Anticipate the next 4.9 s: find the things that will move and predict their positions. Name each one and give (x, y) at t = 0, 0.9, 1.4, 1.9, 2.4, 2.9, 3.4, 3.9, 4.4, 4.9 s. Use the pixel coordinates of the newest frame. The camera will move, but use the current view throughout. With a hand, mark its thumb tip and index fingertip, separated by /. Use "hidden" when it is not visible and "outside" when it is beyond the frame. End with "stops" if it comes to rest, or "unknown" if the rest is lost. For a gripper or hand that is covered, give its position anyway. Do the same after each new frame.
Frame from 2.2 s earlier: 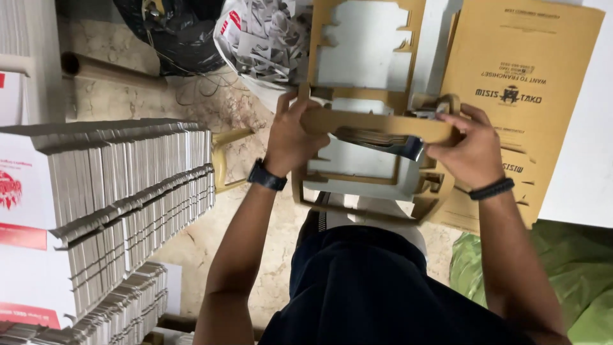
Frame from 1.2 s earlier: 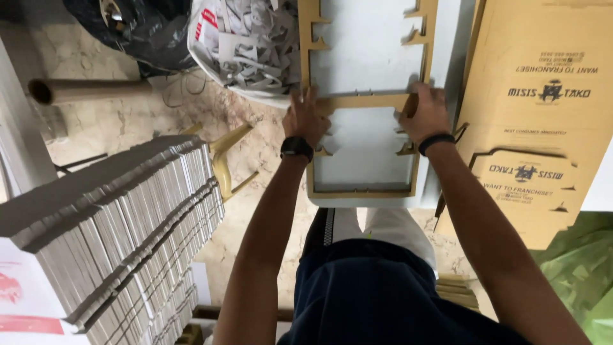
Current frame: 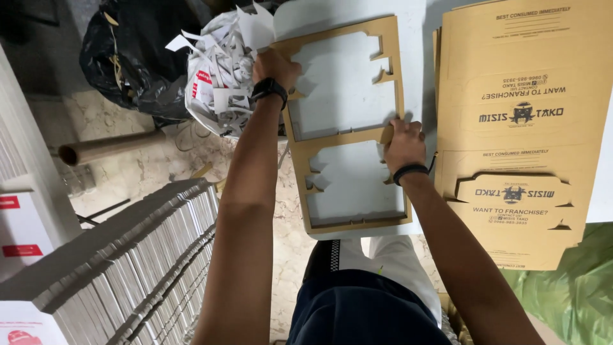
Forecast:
bunch of die-cut brown box blanks: (510, 217) (503, 224) (544, 238) outside outside outside hidden hidden hidden hidden
bunch of printed brown cardboard sheets: (519, 139) (519, 139) (519, 139) (519, 139) (519, 139) (519, 139) (488, 129) (502, 137) (497, 144) (510, 149)
left hand: (292, 68)/(284, 69) (449, 259)/(430, 235) (499, 267)/(483, 254) outside outside outside (445, 212)/(414, 208) (460, 220)/(441, 218) (456, 205)/(421, 191) (455, 203)/(444, 184)
right hand: (389, 146)/(393, 124) (549, 244)/(574, 246) (586, 264)/(558, 242) outside outside outside outside (566, 235)/(590, 202) (537, 242)/(550, 222) (565, 236)/(573, 223)

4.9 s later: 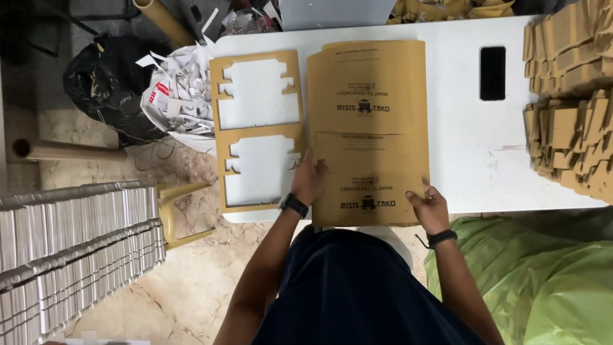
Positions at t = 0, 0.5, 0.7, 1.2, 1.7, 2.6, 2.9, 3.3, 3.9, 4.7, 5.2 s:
bunch of printed brown cardboard sheets: (369, 134) (374, 134) (377, 136) (376, 134) (378, 133) (384, 132) (385, 132) (385, 130) (382, 128) (381, 131) (382, 140)
left hand: (321, 161)/(318, 151) (335, 164)/(328, 157) (344, 166)/(334, 158) (340, 194)/(326, 180) (350, 211)/(333, 196) (344, 204)/(333, 196) (341, 199)/(334, 195) (338, 199)/(336, 196) (364, 187)/(352, 180) (358, 189)/(343, 187) (330, 169)/(328, 173)
right hand: (405, 194)/(412, 187) (415, 195)/(429, 189) (418, 196)/(433, 187) (417, 194)/(431, 183) (419, 195)/(433, 180) (421, 193)/(432, 188) (426, 192)/(436, 188) (426, 192)/(435, 188) (430, 191)/(434, 187) (436, 178)/(431, 167) (436, 167)/(434, 156)

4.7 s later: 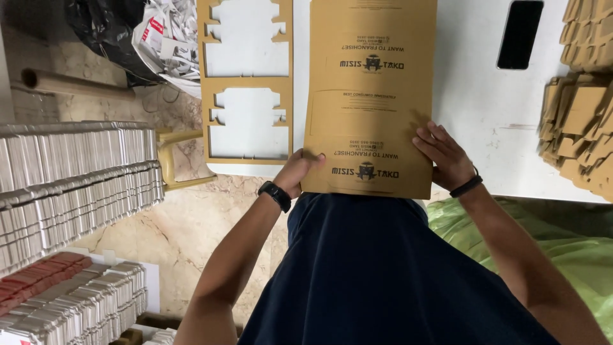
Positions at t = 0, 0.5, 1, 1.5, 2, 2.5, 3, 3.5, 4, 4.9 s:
bunch of printed brown cardboard sheets: (370, 93) (367, 101) (372, 72) (373, 89) (373, 91) (370, 101) (368, 111) stops
left hand: (329, 154)/(320, 150) (300, 130)/(303, 134) (328, 76)/(321, 86) (329, 78)/(322, 92) (324, 97)/(324, 95) (306, 126)/(306, 118) (335, 163)/(325, 148) (326, 177)/(317, 175) (321, 178)/(314, 180) (334, 167)/(319, 170)
right hand: (418, 151)/(412, 139) (416, 140)/(417, 127) (424, 56)/(418, 69) (426, 92)/(425, 93) (424, 96)/(423, 102) (438, 137)/(435, 124) (406, 170)/(417, 159) (333, 182)/(346, 190) (321, 179)/(335, 188) (331, 180)/(338, 184)

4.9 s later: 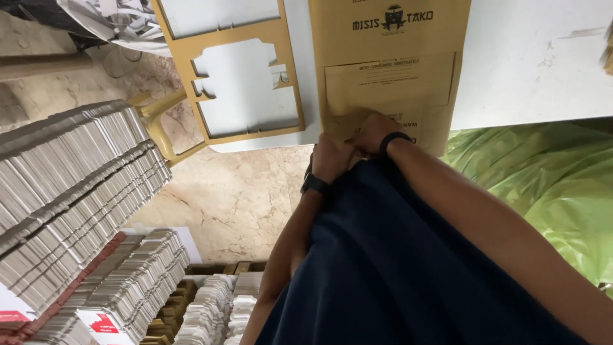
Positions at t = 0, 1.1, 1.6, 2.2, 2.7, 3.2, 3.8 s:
left hand: (358, 137)/(339, 140) (345, 125)/(335, 131) (348, 119)/(334, 130) (345, 123)/(332, 132) (351, 122)/(341, 134) (341, 107)/(333, 115) (352, 114)/(334, 111)
right hand: (354, 148)/(362, 150) (339, 112)/(354, 123) (347, 138)/(367, 145) (352, 128)/(363, 140) (354, 122)/(360, 130) (354, 121)/(359, 129) (355, 113)/(361, 122)

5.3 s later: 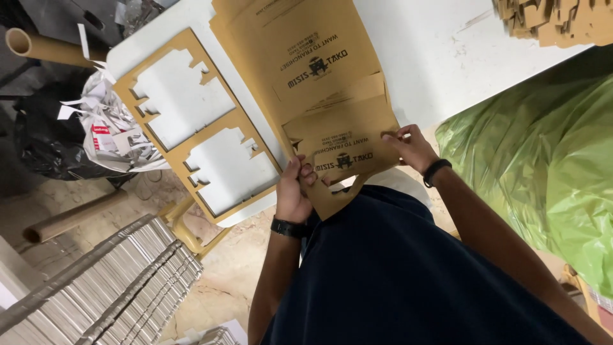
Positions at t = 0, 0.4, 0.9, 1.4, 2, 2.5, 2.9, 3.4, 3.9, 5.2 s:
bunch of printed brown cardboard sheets: (328, 98) (325, 99) (319, 99) (318, 100) (322, 102) (324, 103) (325, 102) (320, 100) (313, 98) (320, 99)
left hand: (293, 156)/(303, 156) (293, 158)/(285, 163) (375, 105)/(327, 76) (386, 129)/(342, 97) (384, 158)/(357, 105) (378, 148)/(360, 101) (378, 141)/(343, 99) (379, 124)/(338, 96) (376, 131)/(339, 98) (373, 159)/(357, 129)
right hand: (385, 135)/(399, 135) (394, 126)/(395, 128) (374, 142)/(387, 142) (388, 138)/(397, 140) (378, 142)/(386, 145) (388, 143)/(386, 149) (388, 125)/(399, 126) (374, 128)/(399, 132) (370, 130)/(400, 132) (387, 104)/(386, 121)

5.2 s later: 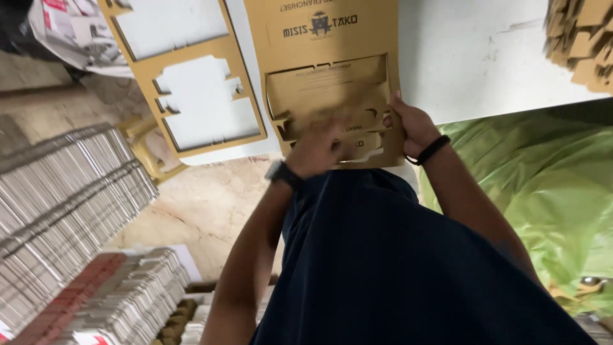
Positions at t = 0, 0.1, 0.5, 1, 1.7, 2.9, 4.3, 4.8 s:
bunch of printed brown cardboard sheets: (326, 62) (328, 63) (330, 68) (349, 63) (341, 47) hidden (332, 38) (328, 46)
bunch of die-cut brown box blanks: (330, 107) (329, 109) (334, 107) (347, 137) outside outside stops
left hand: (359, 149)/(354, 111) (356, 180)/(351, 147) (356, 162)/(344, 157) (353, 138)/(336, 140) (349, 167)/(345, 162) unknown
right hand: (393, 94)/(387, 111) (397, 92)/(384, 105) (373, 160)/(369, 160) (367, 160)/(373, 155) outside (384, 133)/(465, 62) (359, 82)/(389, 80) (378, 90)/(419, 69)

